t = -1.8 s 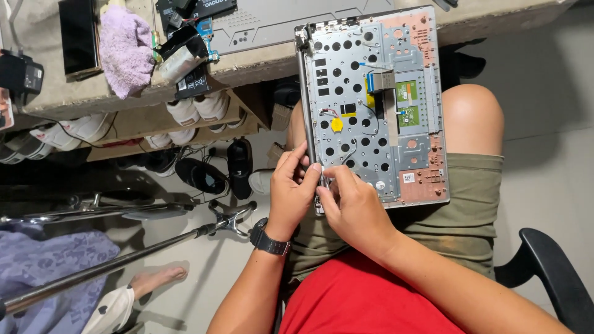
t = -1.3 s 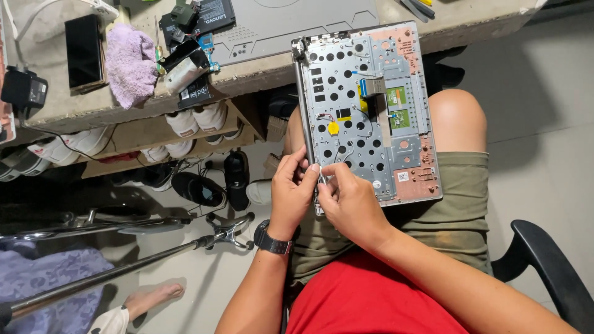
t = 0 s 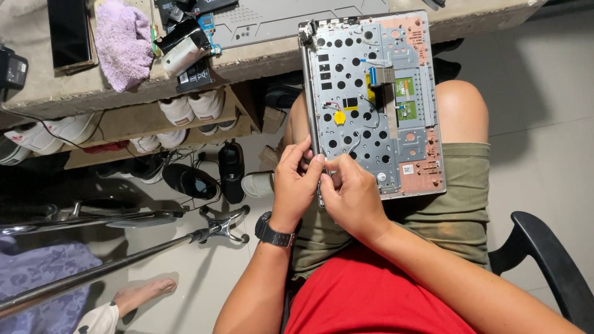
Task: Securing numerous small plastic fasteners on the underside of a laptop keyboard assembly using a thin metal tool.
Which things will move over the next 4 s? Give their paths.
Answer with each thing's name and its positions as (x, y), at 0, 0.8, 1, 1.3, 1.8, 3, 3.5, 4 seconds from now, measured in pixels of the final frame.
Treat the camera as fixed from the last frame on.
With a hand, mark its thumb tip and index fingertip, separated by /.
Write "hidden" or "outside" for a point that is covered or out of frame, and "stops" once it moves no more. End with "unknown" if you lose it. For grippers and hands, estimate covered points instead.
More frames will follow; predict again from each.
right hand: (326, 177)/(326, 167) (329, 177)/(329, 171) (327, 176)/(328, 169) (329, 176)/(329, 168) (331, 175)/(331, 178) (334, 174)/(329, 157) stops

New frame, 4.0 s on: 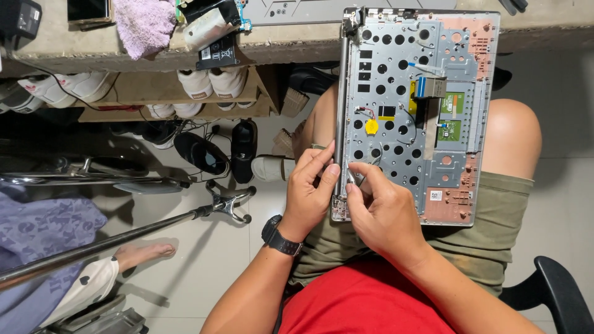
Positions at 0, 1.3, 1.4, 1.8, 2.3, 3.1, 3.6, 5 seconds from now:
thin metal craft knife: (352, 177) (359, 174) (364, 171) (353, 175) (354, 173) (355, 173) (356, 173) (349, 174)
right hand: (352, 187)/(350, 167) (363, 184)/(356, 164) (370, 180)/(364, 163) (359, 183)/(351, 164) (361, 183)/(353, 165) (362, 181)/(355, 163) (362, 181)/(357, 162) (353, 183)/(351, 175)

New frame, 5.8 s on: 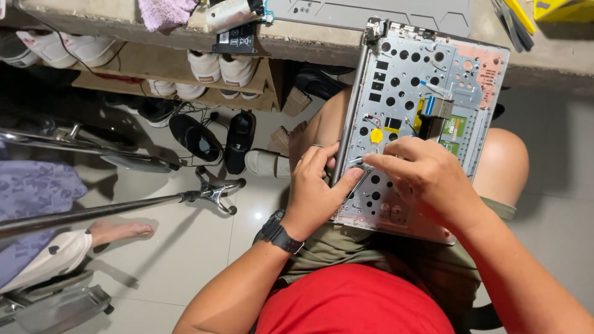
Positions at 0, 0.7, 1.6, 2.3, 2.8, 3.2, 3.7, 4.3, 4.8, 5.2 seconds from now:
thin metal craft knife: (363, 161) (369, 158) (379, 161) (392, 152) (391, 147) (377, 146) (381, 148) (394, 160) (370, 172) (397, 167)
left hand: (360, 172)/(341, 142) (359, 165)/(342, 148) (359, 165)/(343, 150) (361, 166)/(342, 150) (358, 164)/(342, 148) (360, 164)/(343, 148) (364, 169)/(343, 149) (326, 149)/(333, 140) (357, 169)/(353, 169) (356, 191)/(340, 184)
right hand: (393, 162)/(370, 160) (392, 168)/(371, 165) (384, 165)/(369, 165) (390, 154)/(373, 158) (388, 150)/(370, 154) (385, 151)/(368, 155) (391, 152)/(373, 160) (406, 168)/(388, 151) (384, 174)/(375, 172) (408, 176)/(399, 163)

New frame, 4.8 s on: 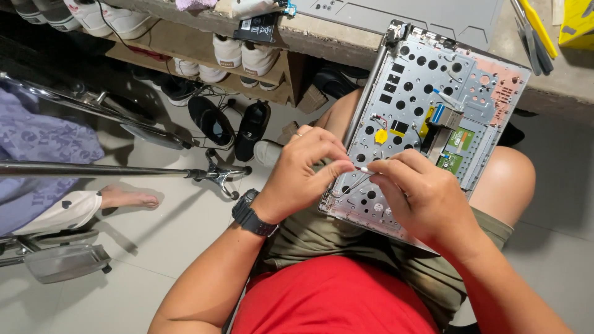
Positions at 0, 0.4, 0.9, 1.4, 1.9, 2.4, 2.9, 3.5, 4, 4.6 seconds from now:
thin metal craft knife: (367, 170) (396, 170) (383, 192) (354, 197) (351, 195) (346, 193) (362, 200) (354, 185) (355, 187) (360, 187)
thin antenna wire: (357, 183) (365, 178) (315, 170) (320, 173) (326, 171) (321, 175) (320, 174) (319, 175) stops
left hand: (354, 164)/(350, 163) (351, 186)/(337, 178) (330, 181)/(324, 183) (328, 179)/(328, 166) (332, 178)/(332, 163) stops
right hand: (379, 173)/(372, 170) (405, 181)/(397, 166) (390, 204)/(386, 191) (360, 204)/(353, 191) (355, 205)/(347, 192) (347, 202)/(343, 196) (368, 205)/(358, 190) (371, 202)/(356, 190) (371, 202)/(357, 191) (372, 202)/(360, 195)

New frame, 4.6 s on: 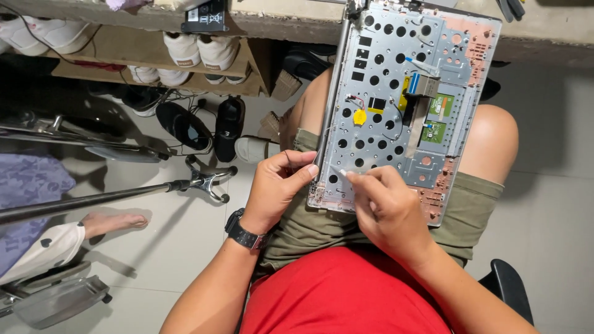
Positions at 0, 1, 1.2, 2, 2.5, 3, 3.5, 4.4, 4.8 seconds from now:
thin metal craft knife: (346, 173) (342, 172) (342, 171) (342, 170) (342, 172) (350, 176) (363, 184) (339, 190) (336, 189)
thin antenna wire: (299, 167) (299, 167) (299, 167) (299, 166) (299, 166) (300, 166) (301, 164) (281, 171) (283, 171)
right hand: (362, 187)/(348, 182) (359, 186)/(347, 179) (362, 185)/(347, 180) (366, 181)/(349, 177) (362, 185)/(347, 179) (365, 187)/(352, 178) (369, 187)/(360, 179) (358, 198)/(341, 196) (353, 196)/(339, 195)

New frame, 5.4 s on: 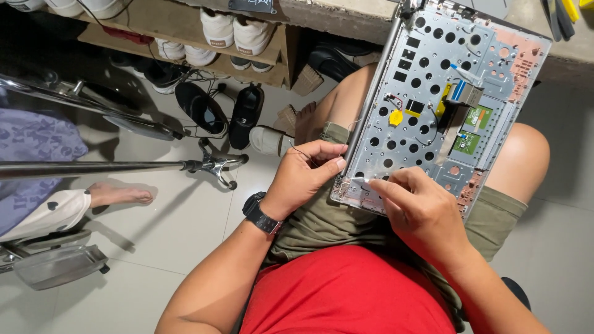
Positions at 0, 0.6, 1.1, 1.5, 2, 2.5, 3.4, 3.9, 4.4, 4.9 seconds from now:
thin metal craft knife: (368, 181) (365, 181) (369, 186) (386, 182) (393, 198) (390, 209) (435, 210) (445, 210) (417, 217) (404, 214)
right hand: (393, 188)/(373, 184) (392, 189)/(371, 187) (387, 190)/(373, 192) (402, 190)/(390, 182) (411, 213)/(405, 199) (400, 221)/(397, 205) (442, 214)/(436, 209) (452, 218)/(442, 209) (432, 220)/(420, 216) (421, 219)/(408, 220)

